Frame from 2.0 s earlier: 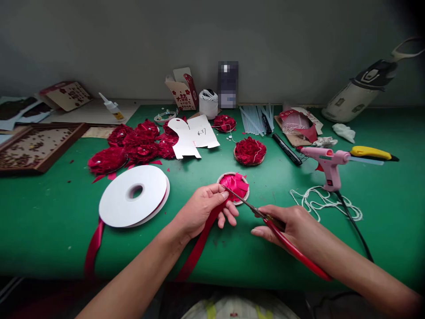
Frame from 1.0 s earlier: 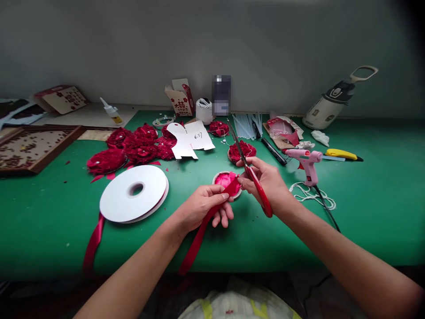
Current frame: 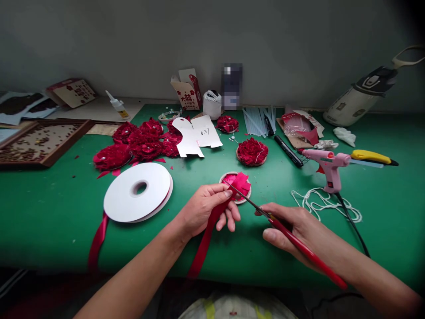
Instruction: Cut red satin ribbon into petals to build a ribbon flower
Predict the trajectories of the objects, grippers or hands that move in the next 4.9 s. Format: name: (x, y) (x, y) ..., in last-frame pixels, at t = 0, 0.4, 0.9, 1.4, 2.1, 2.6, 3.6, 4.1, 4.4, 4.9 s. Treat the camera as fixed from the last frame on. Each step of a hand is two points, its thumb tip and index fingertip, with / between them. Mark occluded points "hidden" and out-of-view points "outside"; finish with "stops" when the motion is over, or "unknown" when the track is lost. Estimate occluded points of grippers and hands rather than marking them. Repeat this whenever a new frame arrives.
red and yellow handled scissors: (279, 225) (276, 223) (284, 205) (269, 187) (284, 225) (281, 225) (286, 218) (265, 199) (269, 191) (289, 232)
red satin ribbon strip: (209, 230) (209, 230) (214, 229) (217, 240) (215, 236) (215, 234) (212, 233) (223, 250) (210, 246) (211, 241)
left hand: (233, 191)/(237, 201) (233, 191)/(234, 202) (234, 196)/(242, 185) (242, 204)/(248, 207) (234, 196)/(239, 199) (235, 196)/(240, 201) (224, 192)/(230, 193) (245, 211)/(254, 192) (238, 201)/(237, 208) (238, 196)/(239, 206)
right hand: (262, 233)/(269, 234) (258, 226)/(260, 223) (264, 208)/(260, 197) (251, 191)/(249, 173) (265, 229)/(263, 220) (264, 234)/(264, 223) (269, 222)/(270, 218) (249, 205)/(244, 186) (251, 195)/(252, 180) (271, 241)/(269, 229)

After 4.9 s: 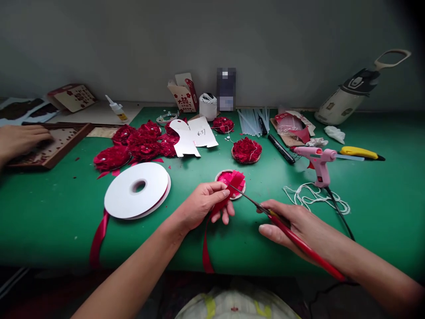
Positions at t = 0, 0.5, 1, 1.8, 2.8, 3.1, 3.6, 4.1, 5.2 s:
red and yellow handled scissors: (277, 221) (270, 218) (268, 209) (281, 200) (273, 201) (273, 202) (278, 203) (278, 209) (268, 205)
red satin ribbon strip: (206, 232) (209, 228) (208, 222) (213, 215) (207, 221) (210, 223) (205, 222) (209, 226) (205, 220)
left hand: (231, 190)/(232, 200) (231, 190)/(234, 198) (227, 187)/(228, 196) (219, 177)/(220, 179) (216, 180)/(219, 175) (223, 183)/(226, 180) (221, 184)/(221, 183) (229, 186)/(230, 191) (228, 184)/(227, 194)
right hand: (260, 228)/(260, 220) (254, 225)/(260, 226) (253, 210)/(259, 221) (267, 199)/(267, 213) (260, 195)/(257, 211) (262, 196)/(257, 211) (266, 198)/(263, 212) (265, 218)/(261, 208) (253, 207)/(255, 205)

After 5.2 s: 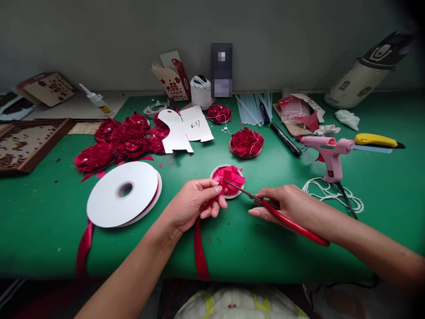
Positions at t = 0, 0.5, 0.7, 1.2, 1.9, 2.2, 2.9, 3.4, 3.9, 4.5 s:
red and yellow handled scissors: (271, 208) (282, 207) (267, 189) (253, 173) (273, 222) (269, 218) (276, 194) (249, 175) (270, 223) (269, 215)
red satin ribbon strip: (198, 231) (200, 232) (202, 239) (204, 238) (204, 236) (203, 233) (208, 235) (204, 239) (204, 236) (204, 236)
left hand: (224, 187)/(223, 197) (218, 188)/(222, 175) (229, 199)/(232, 174) (228, 199)/(225, 207) (225, 191)/(226, 199) (223, 191)/(224, 200) (227, 194)/(230, 201) (226, 194)/(227, 203) (224, 188)/(225, 200) (225, 189)/(223, 202)
right hand: (253, 212)/(256, 207) (265, 217)/(263, 214) (248, 203)/(242, 183) (237, 182)/(235, 165) (254, 230)/(259, 227) (251, 225)/(255, 224) (253, 203)/(249, 188) (232, 180)/(230, 164) (255, 236)/(258, 226) (248, 217)/(253, 215)

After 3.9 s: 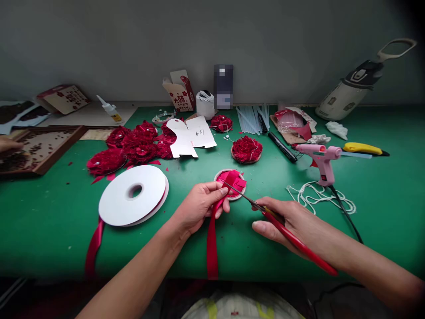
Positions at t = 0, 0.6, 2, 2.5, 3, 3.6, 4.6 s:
red and yellow handled scissors: (271, 218) (269, 212) (268, 187) (268, 219) (266, 216) (269, 214) (269, 205)
red satin ribbon strip: (212, 230) (211, 231) (207, 241) (202, 238) (203, 234) (202, 229) (193, 240)
left hand: (229, 187)/(230, 198) (229, 189)/(228, 201) (229, 190)/(232, 199) (229, 186)/(230, 197) (229, 186)/(232, 195) (222, 185)/(223, 195) (217, 184)/(218, 185)
right hand: (258, 228)/(260, 223) (250, 214)/(255, 214) (249, 188)/(250, 182) (251, 222)/(258, 225) (247, 217)/(256, 223) (249, 211)/(255, 216) (259, 205)/(267, 194)

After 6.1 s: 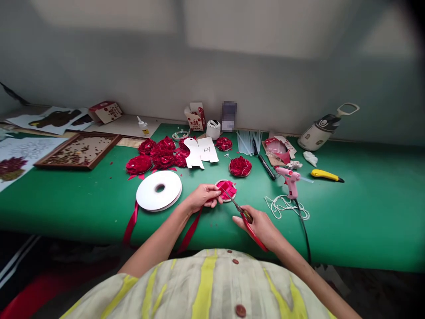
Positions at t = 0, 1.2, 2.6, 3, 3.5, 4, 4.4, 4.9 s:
red and yellow handled scissors: (246, 220) (261, 214) (261, 214) (257, 214) (261, 222) (247, 212) stops
red satin ribbon strip: (193, 227) (200, 212) (201, 212) (199, 219) (199, 217) (203, 212) stops
pink hot glue gun: (291, 179) (290, 176) (317, 182) stops
left hand: (223, 192)/(221, 196) (215, 183)/(214, 184) (218, 182)/(217, 184) (216, 185)/(214, 189) (218, 187)/(217, 192) (223, 189)/(222, 196) stops
right hand: (235, 218)/(238, 215) (292, 190)/(297, 188) (321, 193)/(321, 189) (262, 231)/(262, 209) (258, 231)/(250, 221) (237, 214)/(245, 218) stops

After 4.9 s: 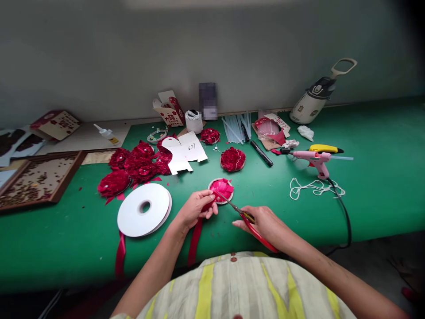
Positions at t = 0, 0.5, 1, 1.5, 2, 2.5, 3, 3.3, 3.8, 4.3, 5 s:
red and yellow handled scissors: (246, 219) (248, 206) (230, 191) (243, 226) (240, 222) (242, 219) (234, 201) (230, 195) (244, 225) (241, 224) (239, 202)
red satin ribbon strip: (197, 230) (201, 234) (198, 235) (197, 235) (196, 235) (197, 230) (205, 235) (199, 237) (199, 234) (198, 233) (202, 235)
left hand: (216, 196)/(216, 201) (216, 203)/(222, 187) (216, 203)/(218, 208) (215, 199)/(215, 205) (216, 199)/(219, 204) (212, 198)/(211, 203) (221, 208)/(228, 191) (218, 206)/(219, 209) (215, 199)/(217, 204) (215, 198)/(217, 203) (220, 205)/(226, 198)
right hand: (235, 221)/(247, 226) (240, 209)/(234, 196) (225, 196)/(224, 183) (231, 228)/(239, 226) (229, 226)/(241, 228) (231, 222)/(241, 226) (226, 207)/(224, 191) (224, 198)/(221, 184) (236, 230)/(242, 225) (231, 228)/(239, 225) (231, 207)/(228, 193)

